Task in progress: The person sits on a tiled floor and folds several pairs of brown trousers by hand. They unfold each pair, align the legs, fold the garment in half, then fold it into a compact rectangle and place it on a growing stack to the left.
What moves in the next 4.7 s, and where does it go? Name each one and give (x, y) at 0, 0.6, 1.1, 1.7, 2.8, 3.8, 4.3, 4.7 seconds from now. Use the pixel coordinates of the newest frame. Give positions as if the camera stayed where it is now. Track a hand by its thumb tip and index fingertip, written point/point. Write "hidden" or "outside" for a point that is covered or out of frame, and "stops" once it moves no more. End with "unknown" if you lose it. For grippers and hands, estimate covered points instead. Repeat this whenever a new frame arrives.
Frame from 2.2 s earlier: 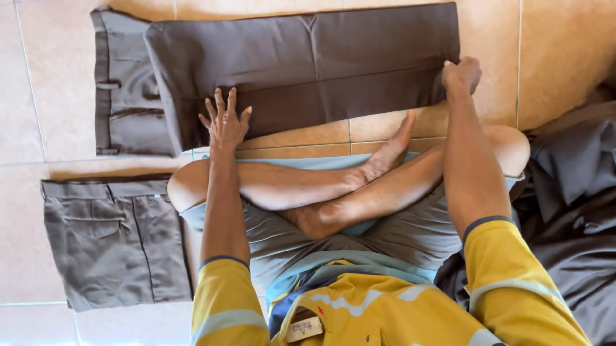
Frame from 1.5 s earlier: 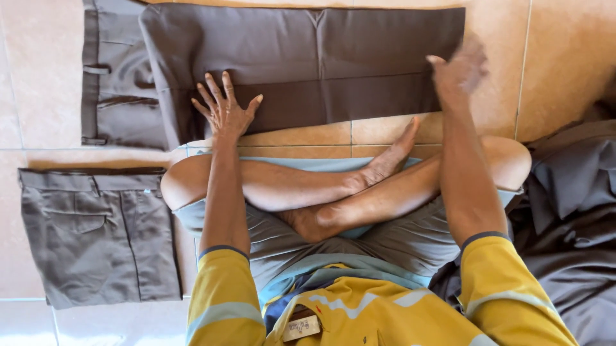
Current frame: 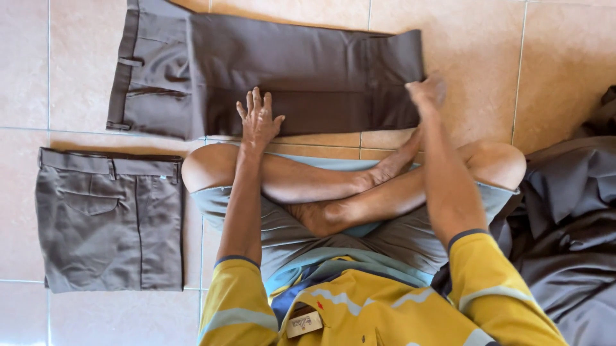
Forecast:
brown trousers: (269, 77) (314, 85) (292, 85) (284, 82) (299, 82) (328, 87) (332, 81) (332, 78)
left hand: (283, 120)/(268, 95) (289, 124)/(280, 98) (282, 96)/(287, 103) (297, 117)/(291, 113) (339, 119)/(347, 115) (304, 103)/(295, 92) (302, 101)/(289, 83) (299, 101)/(286, 82)
right hand: (414, 86)/(427, 75) (446, 107)/(456, 94) (349, 64)/(355, 54) (409, 93)/(416, 93) (344, 11)/(344, 3) (339, 103)/(352, 77) (373, 56)/(383, 36) (357, 89)/(373, 61)

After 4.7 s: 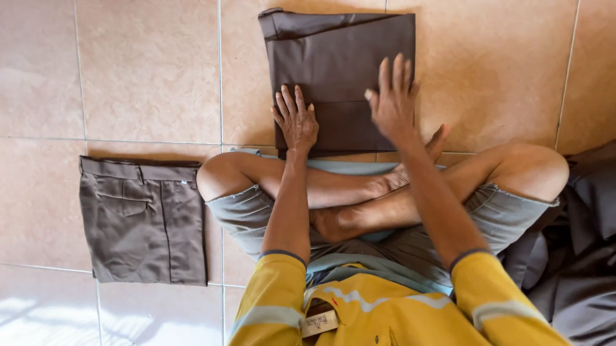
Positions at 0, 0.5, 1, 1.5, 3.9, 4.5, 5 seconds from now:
brown trousers: (342, 83) (343, 85) (232, 78) (322, 83) (347, 76) (343, 67) (345, 68)
left hand: (309, 107)/(295, 89) (300, 103)/(287, 93) (259, 42)/(260, 35) (301, 130)/(290, 121) (285, 112)/(282, 112) (263, 76)/(261, 50) (288, 103)/(263, 95)
right hand: (368, 94)/(384, 64) (359, 116)/(376, 86) (377, 101)/(391, 89) (355, 122)/(356, 139) (331, 136)/(328, 122) (339, 158)/(318, 148) (338, 159)/(315, 152)

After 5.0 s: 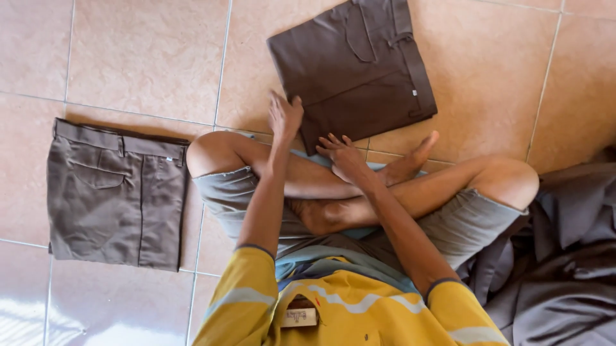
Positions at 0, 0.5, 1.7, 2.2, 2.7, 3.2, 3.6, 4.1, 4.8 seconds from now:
brown trousers: (354, 73) (324, 77) (328, 76) (325, 75) (298, 86) (106, 156) (30, 239) (101, 208) (158, 139)
left hand: (293, 99)/(269, 87) (258, 98)/(244, 84) (302, 93)/(278, 71) (273, 84)/(256, 85) (242, 86)/(235, 78) (70, 176)/(52, 183) (8, 309)/(21, 320) (130, 237)/(136, 241) (158, 167)/(145, 170)
right hand: (336, 160)/(314, 150) (369, 117)/(374, 116) (342, 101)/(364, 74) (377, 85)/(390, 88) (362, 59)/(374, 64) (189, 50)/(199, 47) (49, 143)/(58, 136) (152, 156)/(126, 142) (236, 129)/(230, 106)

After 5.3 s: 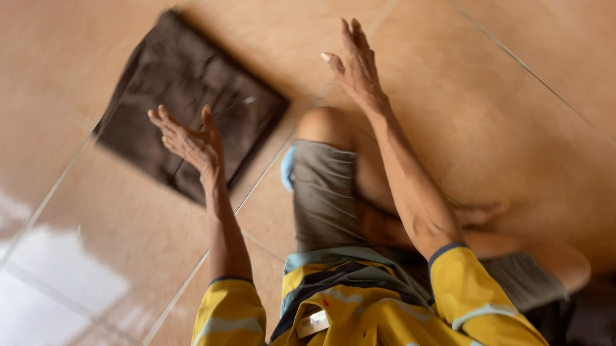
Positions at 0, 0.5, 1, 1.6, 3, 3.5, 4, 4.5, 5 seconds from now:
brown trousers: hidden hidden outside outside outside (460, 108) (451, 105) (449, 111) (390, 146)
left hand: (209, 104)/(161, 107) (361, 58)/(316, 8) outside outside outside (350, 119)/(341, 118) (389, 117)/(352, 106) (410, 119)/(397, 109) (324, 102)/(310, 74)
right hand: (329, 56)/(346, 21) (469, 78)/(536, 52) outside outside (613, 144)/outside (419, 120)/(432, 102) (434, 119)/(471, 109) (392, 169)/(414, 154) (335, 257)/(325, 232)

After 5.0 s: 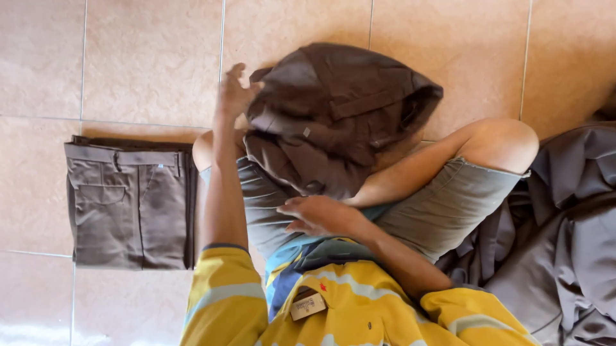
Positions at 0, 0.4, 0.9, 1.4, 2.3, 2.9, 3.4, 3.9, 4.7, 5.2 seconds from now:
brown trousers: (335, 115) (332, 114) (326, 102) (339, 103) (334, 102) (325, 104) (322, 105) (318, 93) (327, 103) (318, 101)
left hand: (263, 89)/(245, 67) (297, 130)/(294, 112) (246, 29)/(216, 12) (325, 111)/(309, 102) (353, 142)/(342, 108) (349, 151)/(341, 117) (237, 64)/(242, 71) (237, 44)/(238, 39) (353, 112)/(361, 96) (325, 86)/(323, 77)
right hand: (288, 226)/(278, 206) (373, 115)/(366, 75) (396, 78)/(407, 83) (325, 93)/(332, 96) (359, 136)/(353, 134) (350, 135)/(349, 118) (380, 153)/(377, 116) (396, 109)/(399, 118) (376, 126)/(371, 117) (343, 118)/(359, 91)

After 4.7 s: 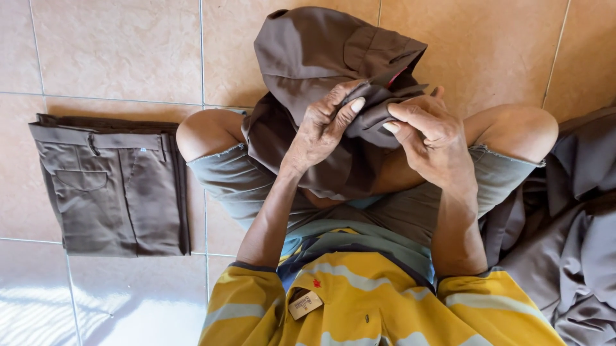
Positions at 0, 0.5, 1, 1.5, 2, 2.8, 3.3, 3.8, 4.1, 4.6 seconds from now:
brown trousers: (332, 98) (322, 92) (290, 55) (314, 51) (326, 33) (328, 33) (342, 10) (316, 29) (323, 39) (329, 31)
left hand: (361, 102)/(372, 82) (327, 67)/(325, 53) (163, 35)/(162, 38) (162, 53)/(159, 59) (161, 54)/(156, 64) (163, 62)/(166, 71) (165, 63)/(167, 71) (165, 64)/(168, 71) (166, 65)/(166, 76) (166, 66)/(165, 76)
right hand: (389, 121)/(384, 111) (349, 109)/(370, 77) (391, 102)/(366, 90) (347, 115)/(359, 103) (403, 73)/(398, 44) (394, 65)/(409, 73) outside outside (336, 104)/(349, 84) (373, 71)/(363, 69)

